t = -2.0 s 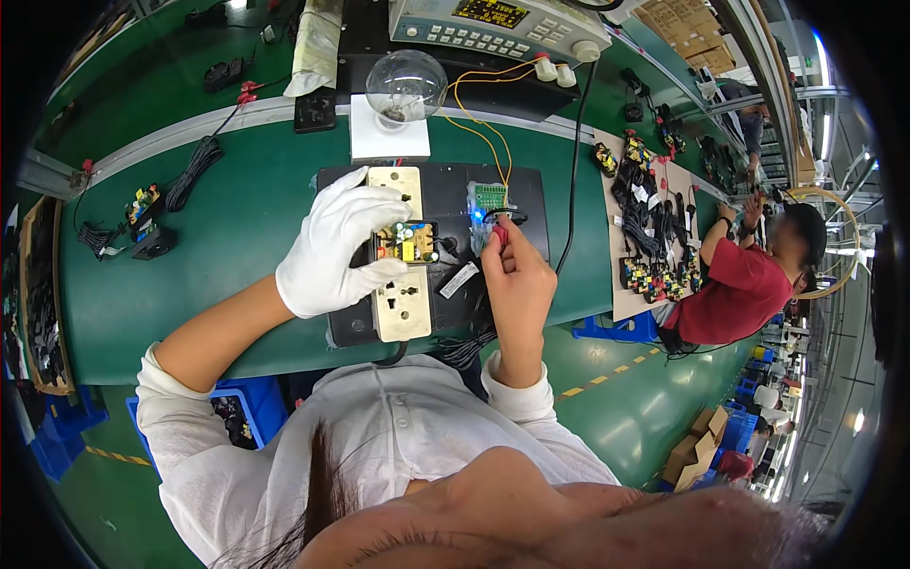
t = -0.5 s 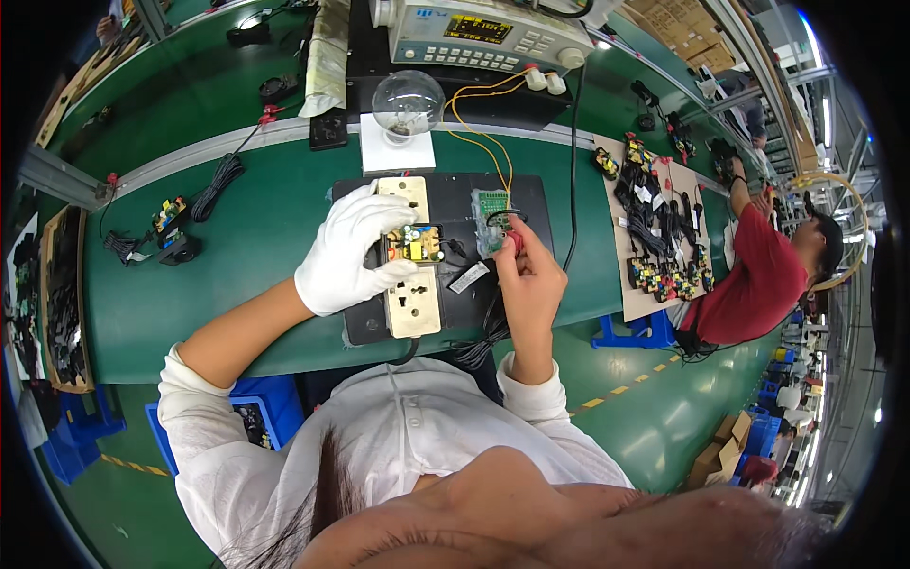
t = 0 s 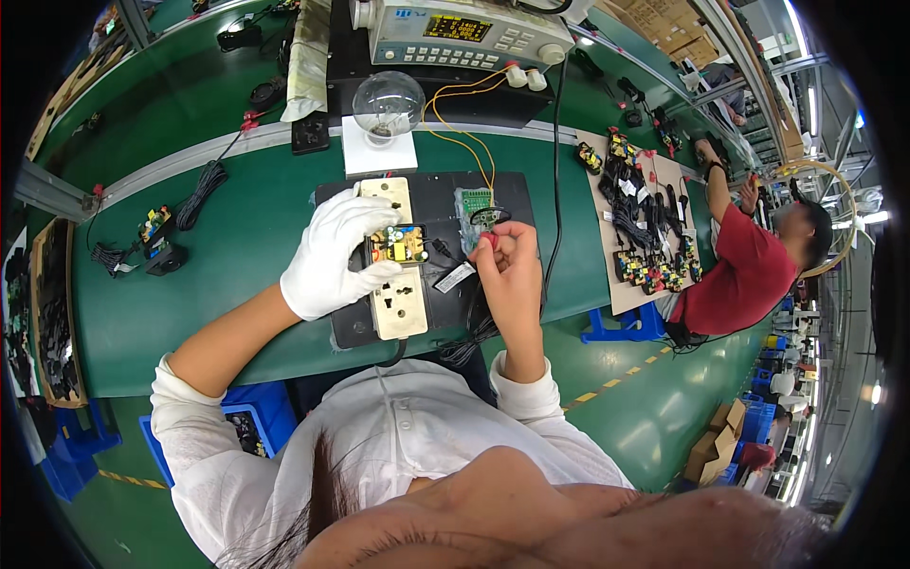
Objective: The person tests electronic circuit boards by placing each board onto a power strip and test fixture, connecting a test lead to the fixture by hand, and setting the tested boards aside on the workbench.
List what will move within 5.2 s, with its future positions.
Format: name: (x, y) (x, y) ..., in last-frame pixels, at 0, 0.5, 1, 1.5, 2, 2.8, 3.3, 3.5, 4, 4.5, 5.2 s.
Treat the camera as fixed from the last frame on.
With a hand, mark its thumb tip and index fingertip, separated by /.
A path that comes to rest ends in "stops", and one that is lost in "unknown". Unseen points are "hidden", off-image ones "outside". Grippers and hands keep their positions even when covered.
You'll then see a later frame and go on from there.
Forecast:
black lead with red connector: (489, 240) (491, 240) (490, 239) (492, 231) (489, 238) (488, 238) (485, 234) (486, 232) (503, 256) hidden hidden
left hand: (396, 266)/(388, 219) (399, 274)/(392, 220) (398, 278)/(394, 221) (399, 278)/(395, 221) (394, 280)/(396, 225) (394, 277)/(394, 224) (396, 278)/(393, 223) (398, 279)/(396, 221) (412, 264)/(412, 213) (555, 282)/(568, 265) (364, 256)/(341, 234)
right hand: (481, 240)/(496, 229) (480, 239)/(496, 231) (480, 237)/(491, 232) (473, 240)/(482, 240) (485, 241)/(487, 234) (484, 241)/(480, 226) (483, 240)/(480, 224) (486, 240)/(483, 225) (504, 269)/(488, 262) (566, 293)/(543, 252) (608, 67)/(615, 68)

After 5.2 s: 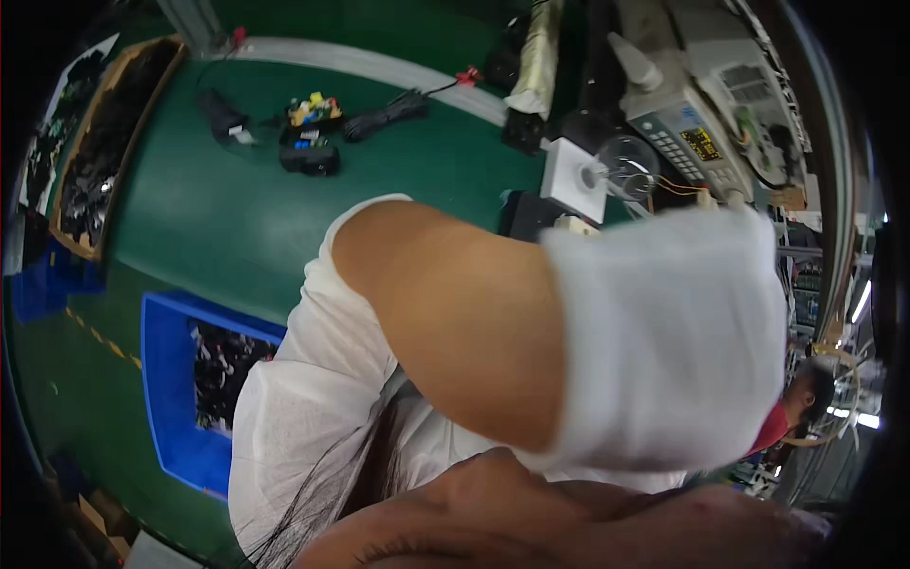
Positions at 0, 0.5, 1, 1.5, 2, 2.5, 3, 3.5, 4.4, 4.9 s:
left hand: (671, 339)/(653, 306) (517, 243)/(505, 240) (535, 450)/(527, 447) (505, 289)/(495, 287) (526, 452)/(520, 445) (528, 382)/(521, 372) (532, 377)/(526, 365) (547, 358)/(541, 338) (598, 296)/(592, 272) (607, 314)/(628, 276)
right hand: (740, 205)/(741, 205) (709, 210)/(718, 218) (696, 205)/(708, 215) (693, 202)/(709, 213) (679, 204)/(695, 216) (691, 199)/(700, 203) (701, 207)/(703, 208) (705, 203)/(708, 199) (699, 203)/(703, 191) (696, 192)/(698, 188)

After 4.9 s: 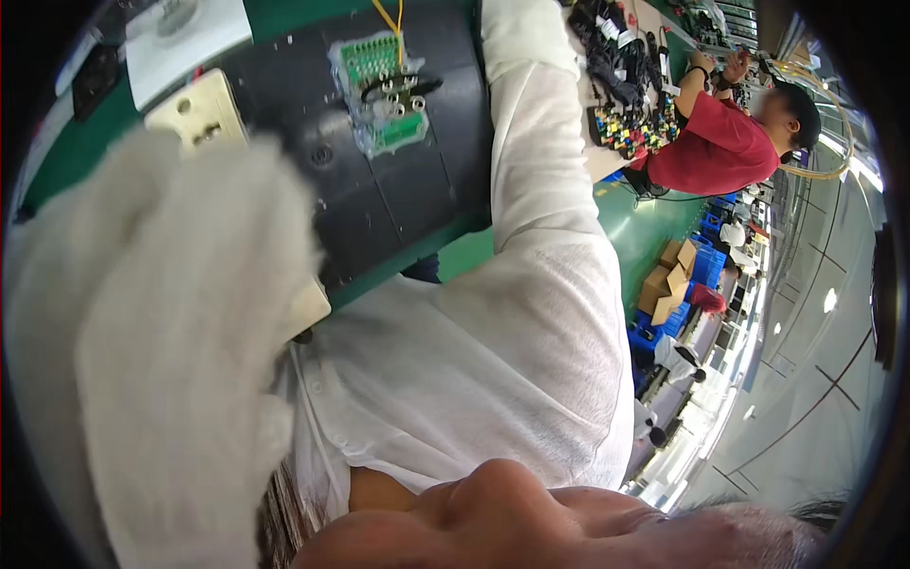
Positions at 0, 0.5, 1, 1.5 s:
left hand: (208, 299)/(187, 175) (216, 94)/outside (296, 57)/outside (86, 208)/(80, 229)

